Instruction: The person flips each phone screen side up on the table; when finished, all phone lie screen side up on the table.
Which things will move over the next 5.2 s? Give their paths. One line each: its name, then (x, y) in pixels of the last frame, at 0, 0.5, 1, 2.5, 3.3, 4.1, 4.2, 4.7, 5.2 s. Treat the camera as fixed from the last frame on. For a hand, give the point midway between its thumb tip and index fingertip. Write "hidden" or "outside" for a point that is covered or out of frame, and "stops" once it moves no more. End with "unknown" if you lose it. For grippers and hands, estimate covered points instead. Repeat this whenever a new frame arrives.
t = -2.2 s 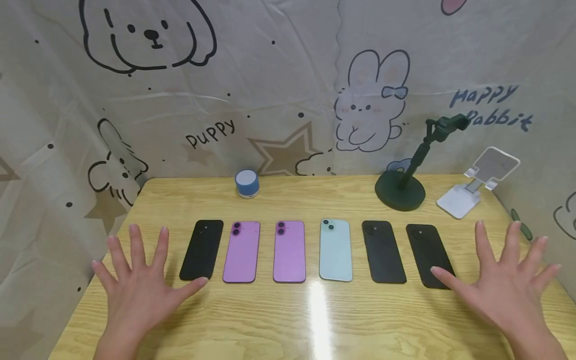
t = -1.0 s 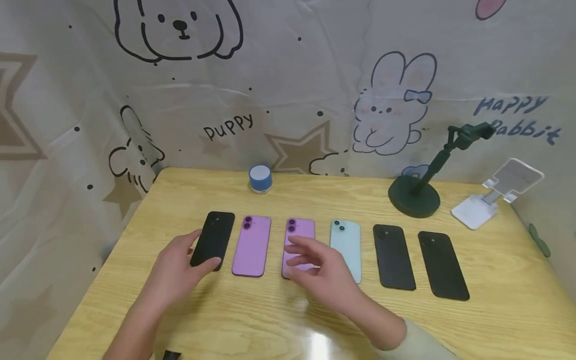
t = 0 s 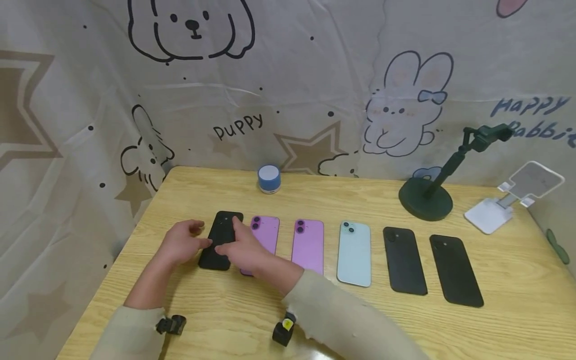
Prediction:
black phone: (220, 239) (209, 241) (202, 242) (205, 233) (207, 233) (208, 240) (208, 240) (211, 241) (213, 242)
left hand: (209, 230) (198, 232) (196, 235) (203, 222) (208, 226) (202, 230) (203, 232) (204, 236) (206, 237)
right hand: (227, 228) (220, 230) (222, 232) (206, 224) (210, 222) (222, 233) (222, 233) (217, 234) (222, 236)

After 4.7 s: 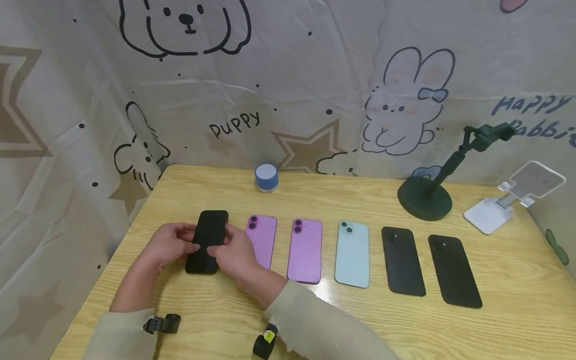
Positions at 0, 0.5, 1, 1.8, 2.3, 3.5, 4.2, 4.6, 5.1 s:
purple phone: (260, 245) (260, 245) (260, 245) (260, 245) (257, 245) (264, 239) (260, 232) (259, 229) (258, 227)
left hand: (200, 236) (202, 237) (202, 235) (238, 230) (248, 232) (252, 230) (251, 219) (256, 220) (252, 217)
right hand: (213, 234) (218, 236) (223, 236) (266, 232) (270, 230) (273, 232) (261, 227) (258, 222) (267, 218)

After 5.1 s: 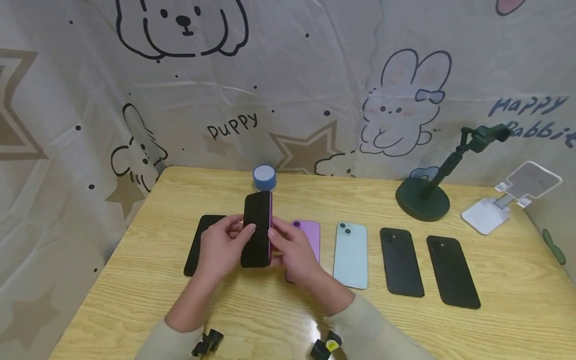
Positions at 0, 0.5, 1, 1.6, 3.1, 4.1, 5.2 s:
purple phone: (256, 229) (255, 236) (255, 243) (253, 248) stops
left hand: (250, 219) (245, 226) (242, 234) (242, 236) (259, 232) (288, 233) (292, 240)
right hand: (265, 219) (272, 225) (267, 230) (265, 236) (284, 236) (322, 231) (322, 237)

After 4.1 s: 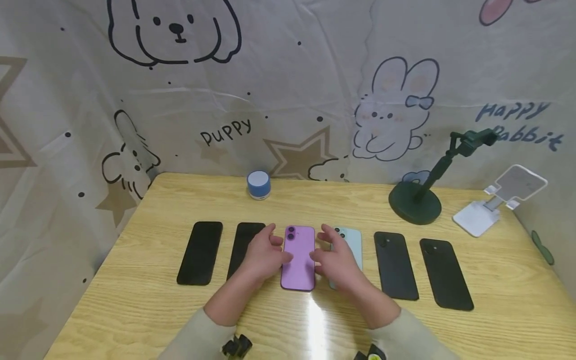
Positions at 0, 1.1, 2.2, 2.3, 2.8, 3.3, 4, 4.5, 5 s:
purple phone: (299, 258) (304, 251) (300, 242) (300, 241) (295, 241) (296, 244) (297, 250) stops
left hand: (283, 238) (287, 245) (294, 233) (296, 235) (292, 234) (284, 235) (284, 243) stops
right hand: (316, 236) (316, 241) (300, 237) (300, 235) (301, 235) (311, 239) (313, 244) (311, 245) (309, 247)

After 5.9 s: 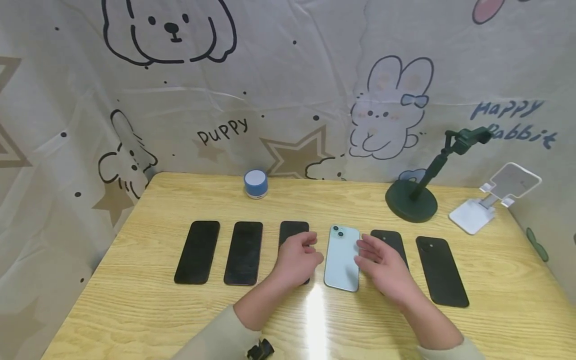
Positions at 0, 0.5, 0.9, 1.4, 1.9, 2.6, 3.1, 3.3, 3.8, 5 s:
light blue phone: (342, 258) (343, 258) (343, 258) (344, 258) (348, 253) (350, 253) (350, 250) (353, 248) (351, 247) (346, 255)
left hand: (317, 241) (330, 242) (328, 240) (329, 244) (329, 245) (341, 240) (344, 246) (344, 244) (342, 238) (333, 246)

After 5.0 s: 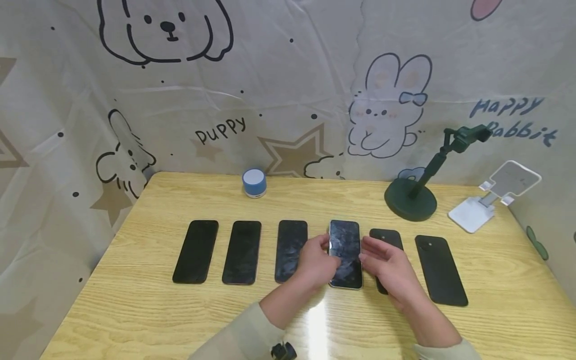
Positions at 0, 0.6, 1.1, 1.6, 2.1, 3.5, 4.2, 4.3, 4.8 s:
dark gray phone: (390, 259) (390, 259) (390, 259) (390, 259) (395, 262) (406, 255) (400, 253) (401, 255) (400, 260)
left hand: (332, 245) (331, 244) (342, 240) (381, 251) (378, 247) (401, 251) (390, 242) (387, 242) (382, 249)
right hand: (359, 244) (353, 247) (376, 246) (406, 249) (405, 255) (404, 246) (409, 245) (409, 247) (410, 252)

